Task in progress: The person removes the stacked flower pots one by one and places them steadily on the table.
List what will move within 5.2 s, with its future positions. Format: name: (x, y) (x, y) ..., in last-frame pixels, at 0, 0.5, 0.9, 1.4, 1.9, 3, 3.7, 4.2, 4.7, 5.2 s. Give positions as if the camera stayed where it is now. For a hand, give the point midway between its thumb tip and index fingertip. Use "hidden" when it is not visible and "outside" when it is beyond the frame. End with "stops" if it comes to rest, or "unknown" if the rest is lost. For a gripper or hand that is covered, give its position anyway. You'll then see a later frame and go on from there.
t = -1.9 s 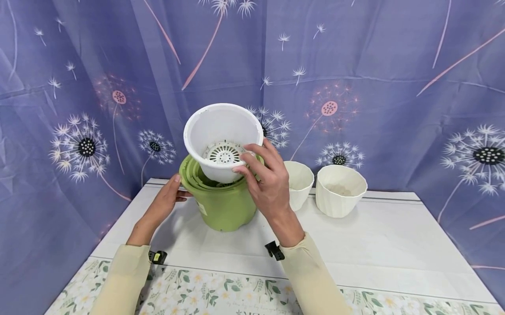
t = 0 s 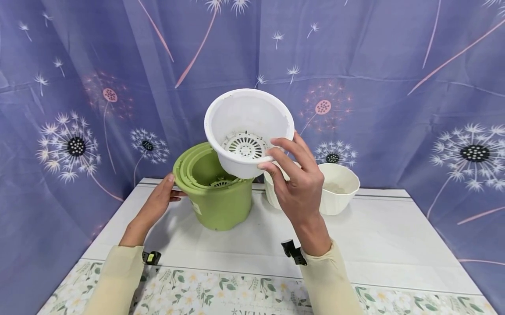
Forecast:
white round plastic flower pot: (249, 133) (258, 135) (270, 137) (286, 139) (296, 141) (322, 143) (343, 145) (357, 145) (372, 145) (387, 146)
right hand: (266, 158) (275, 158) (284, 159) (298, 158) (307, 160) (332, 160) (353, 160) (366, 159) (382, 158) (397, 158)

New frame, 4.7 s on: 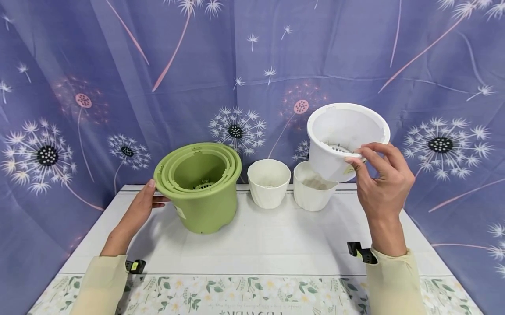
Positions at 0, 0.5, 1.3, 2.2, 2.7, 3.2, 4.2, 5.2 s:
white round plastic flower pot: (346, 142) (359, 142) (378, 144) (383, 155) (379, 163) (377, 171) (372, 179) (370, 184)
right hand: (355, 153) (369, 153) (390, 153) (400, 161) (398, 169) (397, 178) (390, 185) (387, 189)

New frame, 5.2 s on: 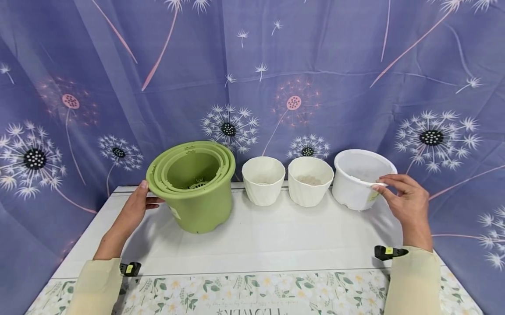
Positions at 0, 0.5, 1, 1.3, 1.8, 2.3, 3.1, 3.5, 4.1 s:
right hand: (381, 183) (381, 185) (380, 186) (381, 183) (382, 179) (381, 175) (367, 169) (359, 169) (349, 169)

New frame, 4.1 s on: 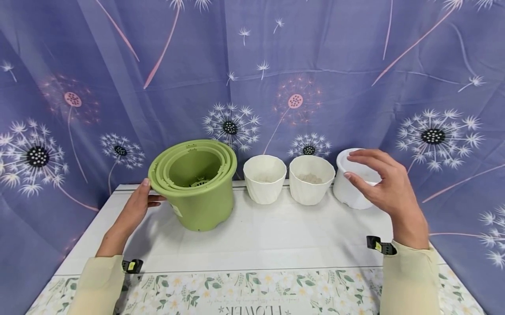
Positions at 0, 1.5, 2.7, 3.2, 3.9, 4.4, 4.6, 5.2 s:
right hand: (351, 168) (315, 170) (276, 175) (267, 174) (252, 172) (241, 172) (237, 171) (225, 173)

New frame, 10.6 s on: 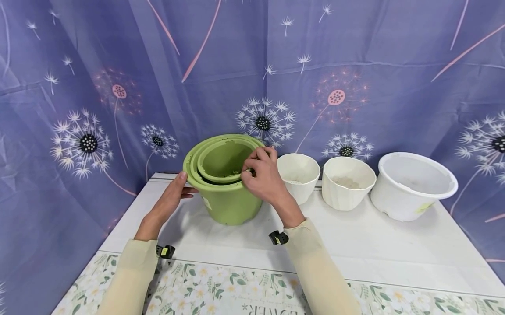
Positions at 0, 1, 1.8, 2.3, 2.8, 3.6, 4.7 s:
small green plastic flower pot: (228, 163) (229, 160) (227, 157) (228, 154) (228, 150) (230, 144) (246, 130)
right hand: (249, 174) (246, 172) (241, 172) (241, 168) (241, 167) (244, 164) (261, 157)

